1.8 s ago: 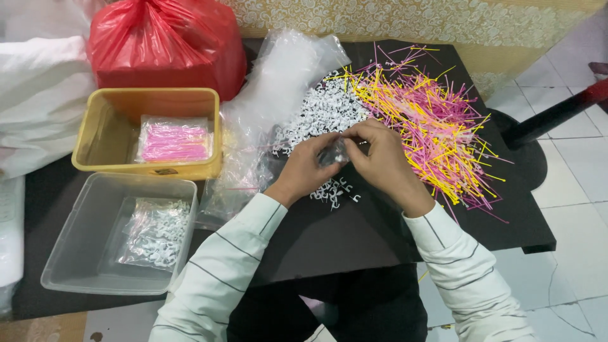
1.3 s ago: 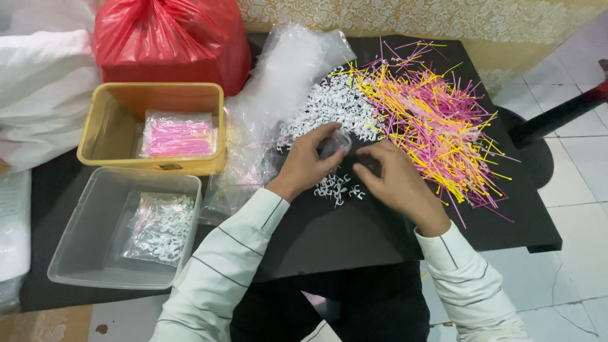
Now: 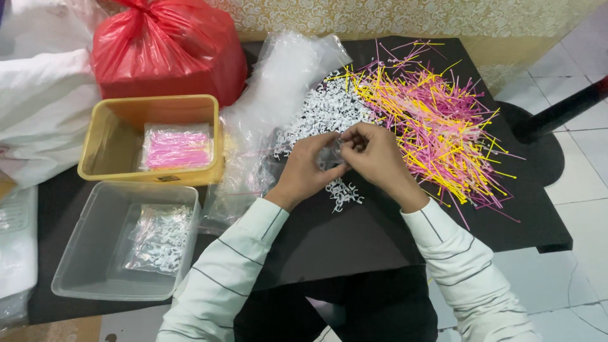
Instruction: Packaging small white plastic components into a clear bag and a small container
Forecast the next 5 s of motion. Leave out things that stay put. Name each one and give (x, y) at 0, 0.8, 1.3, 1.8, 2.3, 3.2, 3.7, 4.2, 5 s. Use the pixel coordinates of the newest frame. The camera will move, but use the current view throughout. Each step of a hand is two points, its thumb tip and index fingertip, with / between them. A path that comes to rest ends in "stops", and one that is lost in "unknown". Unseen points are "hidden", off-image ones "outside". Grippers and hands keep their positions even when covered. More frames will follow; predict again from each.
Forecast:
right hand: (343, 148)/(342, 139) (340, 198)/(329, 192) (345, 182)/(340, 177) (344, 142)/(341, 132) (340, 148)/(335, 142) (338, 211)/(326, 195) (340, 201)/(338, 198) (346, 193)/(338, 191) (346, 145)/(342, 134)

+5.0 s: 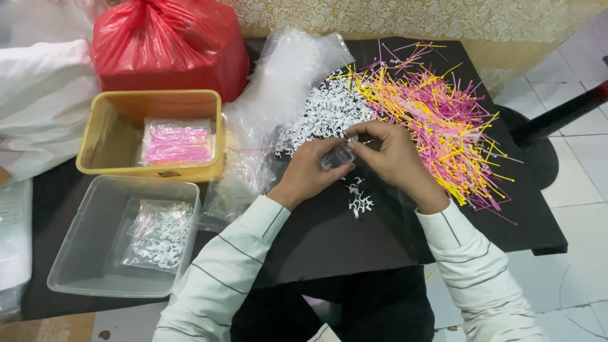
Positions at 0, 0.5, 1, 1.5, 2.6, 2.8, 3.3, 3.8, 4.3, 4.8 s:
right hand: (350, 145)/(347, 133) (363, 172)/(361, 158) (348, 205)/(345, 201) (347, 191)/(344, 181) (351, 148)/(344, 140) (350, 146)/(341, 137) (367, 204)/(361, 169) (357, 191)/(354, 185) (358, 181)/(356, 173) (354, 156)/(350, 148)

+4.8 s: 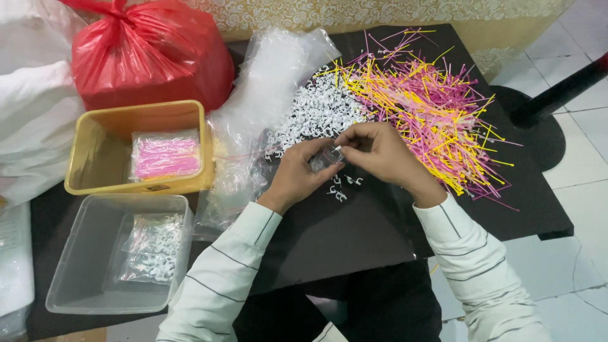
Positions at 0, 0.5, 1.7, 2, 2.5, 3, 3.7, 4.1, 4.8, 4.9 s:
right hand: (340, 155)/(336, 146) (358, 168)/(352, 153) (356, 148)/(352, 140) (350, 143)/(344, 139) (340, 198)/(340, 185) (331, 194)/(331, 190) (353, 201)/(342, 197) (351, 198)/(345, 190) (354, 159)/(352, 152) (341, 155)/(338, 147)

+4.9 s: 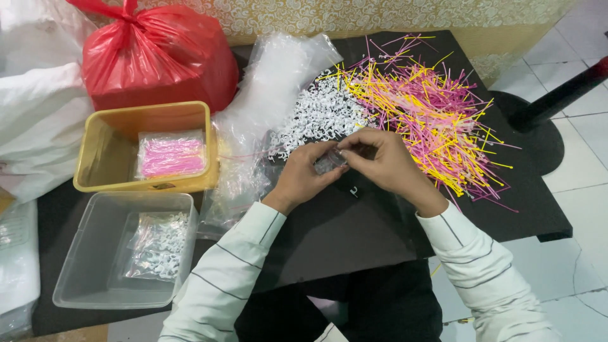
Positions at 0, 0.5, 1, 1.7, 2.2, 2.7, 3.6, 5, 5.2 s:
small clear plastic bag: (330, 161) (329, 159) (330, 160) (345, 176) (339, 175) (339, 168) (156, 249) (149, 264) (149, 264)
left hand: (346, 172)/(340, 143) (342, 168)/(337, 142) (344, 169)/(338, 142) (343, 166)/(341, 157) (330, 166)/(326, 164) (334, 160)/(331, 157) (135, 236)/(126, 230) (312, 161)/(315, 147) (315, 166)/(316, 158)
right hand: (343, 156)/(340, 148) (353, 198)/(351, 183) (358, 180)/(354, 164) (348, 160)/(347, 156) (346, 180)/(346, 172) (339, 181)/(337, 161) (176, 217)/(168, 200) (329, 150)/(323, 144) (332, 150)/(328, 144)

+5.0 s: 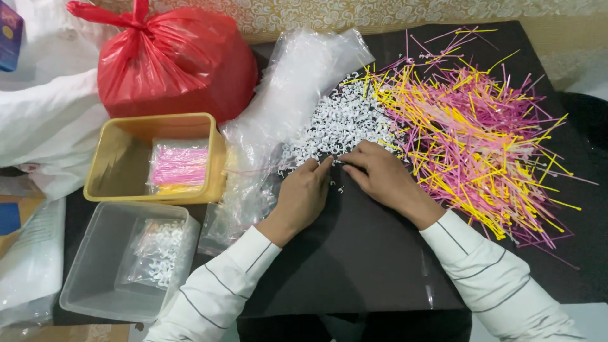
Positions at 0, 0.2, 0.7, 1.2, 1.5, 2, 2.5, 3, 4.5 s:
left hand: (327, 178)/(331, 162) (329, 184)/(331, 174) (325, 186)/(329, 178) (307, 182)/(306, 175) (298, 174)/(302, 169) (303, 171)/(306, 173) (299, 166)/(304, 159) (306, 175)/(307, 174) (315, 191)/(322, 184)
right hand: (346, 168)/(340, 160) (350, 167)/(347, 160) (350, 171)/(347, 164) (330, 166)/(320, 159) (334, 168)/(327, 163) (333, 175)/(328, 167) (331, 160)/(329, 151) (331, 168)/(325, 162) (344, 178)/(336, 173)

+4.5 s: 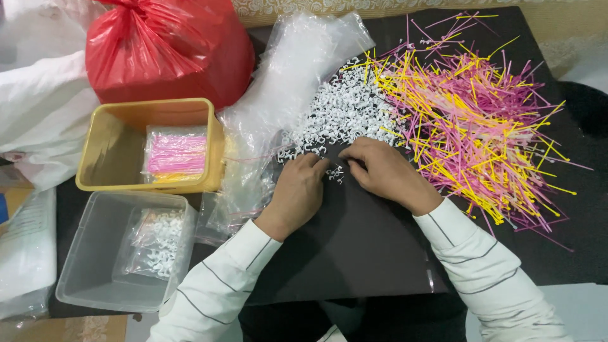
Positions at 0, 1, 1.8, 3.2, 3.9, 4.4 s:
left hand: (319, 176)/(326, 170) (331, 164)/(335, 155) (355, 165)/(357, 156) (358, 157)/(359, 132) (340, 150)/(343, 144) (335, 141)/(336, 135)
right hand: (350, 163)/(341, 158) (360, 156)/(355, 143) (393, 135)/(389, 127) (384, 146)/(380, 137) (381, 143)/(378, 139) (368, 143)/(364, 136)

